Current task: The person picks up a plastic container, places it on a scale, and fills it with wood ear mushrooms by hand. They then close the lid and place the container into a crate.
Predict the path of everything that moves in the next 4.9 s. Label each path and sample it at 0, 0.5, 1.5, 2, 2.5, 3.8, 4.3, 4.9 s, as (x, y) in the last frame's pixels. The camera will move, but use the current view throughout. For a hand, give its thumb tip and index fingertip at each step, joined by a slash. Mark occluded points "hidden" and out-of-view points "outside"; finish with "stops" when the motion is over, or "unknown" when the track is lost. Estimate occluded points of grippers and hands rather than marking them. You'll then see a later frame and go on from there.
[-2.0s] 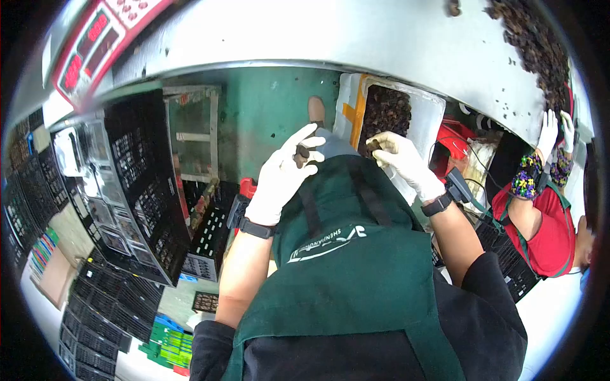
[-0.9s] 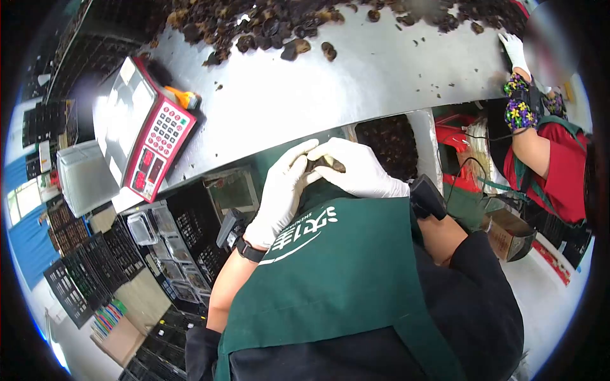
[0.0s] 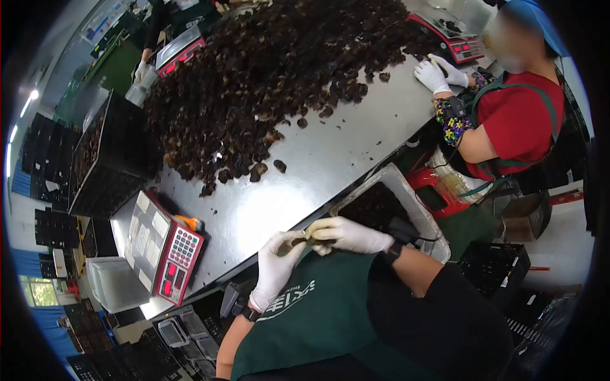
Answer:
wood ear mushroom piece: (289, 246) (292, 247) hidden hidden hidden (143, 246) stops
wood ear mushroom piece: (322, 243) (315, 222) (305, 190) hidden hidden hidden hidden hidden
left hand: (302, 247)/(299, 234) (306, 249)/(299, 226) (123, 280)/(115, 273) (103, 264)/(103, 261) unknown
right hand: (314, 234)/(307, 242) (303, 242)/(291, 239) (303, 187)/(293, 183) (300, 187)/(296, 183) unknown

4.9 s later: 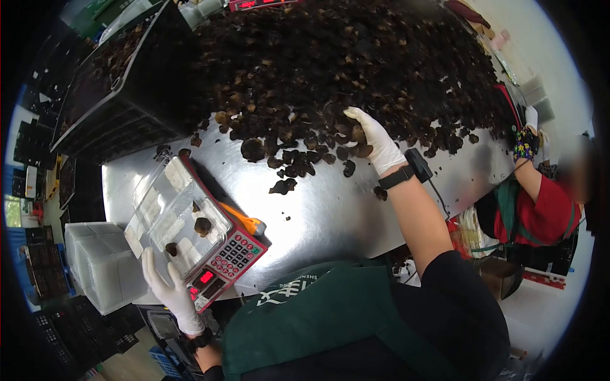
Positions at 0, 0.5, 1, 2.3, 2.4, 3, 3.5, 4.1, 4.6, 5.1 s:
clear plastic clamshell container: (183, 223) (171, 227) (167, 237) (167, 237) (167, 237) (179, 218) (185, 214) (179, 219) (172, 223) (176, 213)
handful of wood ear mushrooms: (355, 138) (240, 172) (255, 201) (229, 205) (194, 214) (185, 227) (197, 227) (197, 227) hidden hidden
handful of wood ear mushrooms: hidden hidden hidden hidden hidden hidden (296, 163) (242, 169) (179, 232) hidden
left hand: (168, 266)/(150, 251) (182, 255)/(165, 240) (236, 224)/(235, 210) (199, 252)/(170, 230) (178, 261)/(144, 243) (189, 252)/(154, 233) (198, 251)/(179, 226) (193, 257)/(166, 236) (183, 260)/(147, 240) (202, 237)/(183, 211)
right hand: (343, 109)/(335, 110) (219, 152)/(209, 159) (235, 188)/(228, 195) (207, 197)/(197, 205) (172, 221)/(168, 220) (190, 248)/(176, 234) (299, 176)/(289, 162) (238, 179)/(227, 171) (207, 216)/(187, 206) (260, 159)/(242, 149)

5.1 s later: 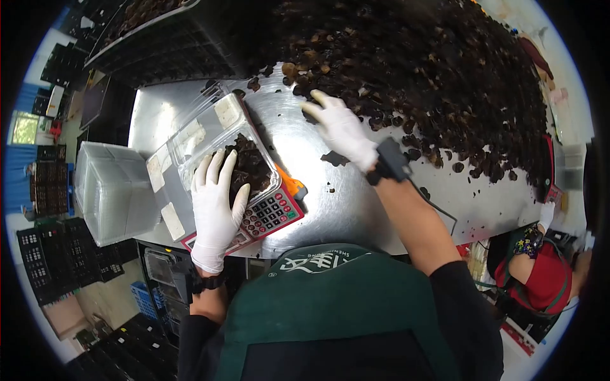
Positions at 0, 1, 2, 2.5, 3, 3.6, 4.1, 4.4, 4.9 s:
clear plastic clamshell container: (221, 152) (212, 166) (212, 166) (219, 157) (219, 158) (238, 179) (264, 189) (256, 247) (173, 311)
handful of wood ear mushrooms: (311, 112) (299, 122) hidden hidden hidden hidden hidden hidden hidden
left hand: (244, 186)/(231, 152) (158, 236)/(130, 222) (161, 213)/(135, 192) (167, 158)/(151, 140) (156, 180)/(147, 149) (208, 224)/(187, 190) (230, 230)/(220, 194) (213, 259)/(208, 229) (173, 330)/(168, 321)
right hand: (324, 123)/(309, 106) (290, 114)/(280, 117) (323, 153)/(311, 137) (333, 177)/(326, 168) (303, 186)/(295, 165) (272, 177)/(260, 148) (308, 201)/(296, 168) (305, 243)/(287, 213) (324, 206)/(316, 185)

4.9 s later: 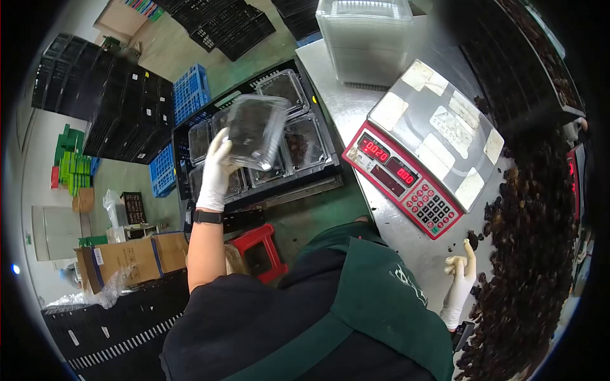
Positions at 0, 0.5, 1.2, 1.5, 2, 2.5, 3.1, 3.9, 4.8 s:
clear plastic clamshell container: hidden hidden (387, 30) outside (464, 147) stops
handful of wood ear mushrooms: hidden hidden hidden hidden (492, 281) (496, 287) (512, 230) (457, 153) (468, 162)
left hand: (230, 141)/(231, 129) (287, 65)/(277, 40) (383, 13)/(385, 5) (461, 61)/(472, 56) (452, 194)/(473, 186) unknown
right hand: (458, 257)/(466, 241) (454, 290)/(463, 278) (453, 307)/(460, 301) (478, 314)/(495, 319) (500, 288)/(512, 290) (513, 286)/(513, 286) (543, 233)/(538, 216) (484, 163)/(495, 139) unknown

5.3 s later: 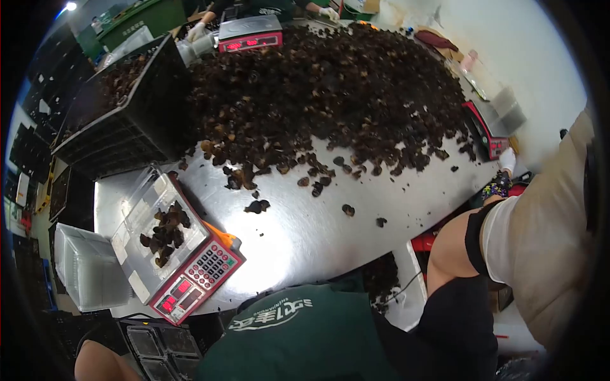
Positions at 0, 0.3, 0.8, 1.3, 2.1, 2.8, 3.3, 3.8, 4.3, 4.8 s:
handful of wood ear mushrooms: hidden hidden (348, 211) (306, 186) (277, 154) (240, 167) (161, 247) (170, 233) stops
handful of wood ear mushrooms: hidden hidden hidden hidden hidden hidden hidden hidden (254, 142) (262, 156)

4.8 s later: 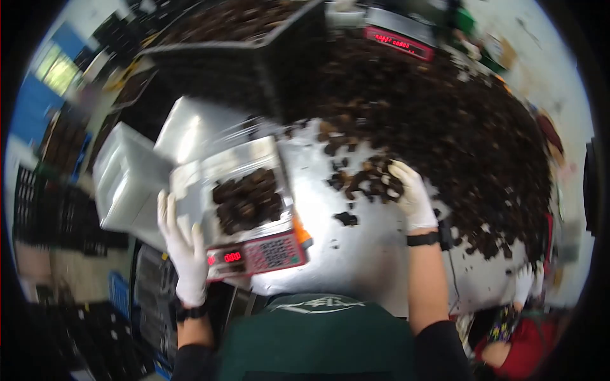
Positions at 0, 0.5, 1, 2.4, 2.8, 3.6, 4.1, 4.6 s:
clear plastic clamshell container: (243, 186) (243, 186) (243, 186) (244, 197) (243, 195) (252, 196) (235, 264) (151, 326)
handful of wood ear mushrooms: (383, 179) (232, 195) (256, 179) (327, 233) (327, 230) (312, 231) (304, 278) (313, 279)
left hand: (192, 226)/(170, 196) (159, 251)/(131, 231) (175, 225)/(154, 199) (190, 228)/(203, 199) (189, 217)/(180, 184) (218, 228)/(207, 200) (197, 282)/(187, 254) (143, 341)/(141, 333)
right hand: (392, 166)/(386, 162) (232, 197)/(224, 183) (240, 158)/(240, 158) (314, 210)/(297, 220) (311, 200)/(291, 218) (292, 212)/(289, 221) (280, 266)/(287, 275) (291, 265)/(299, 276)

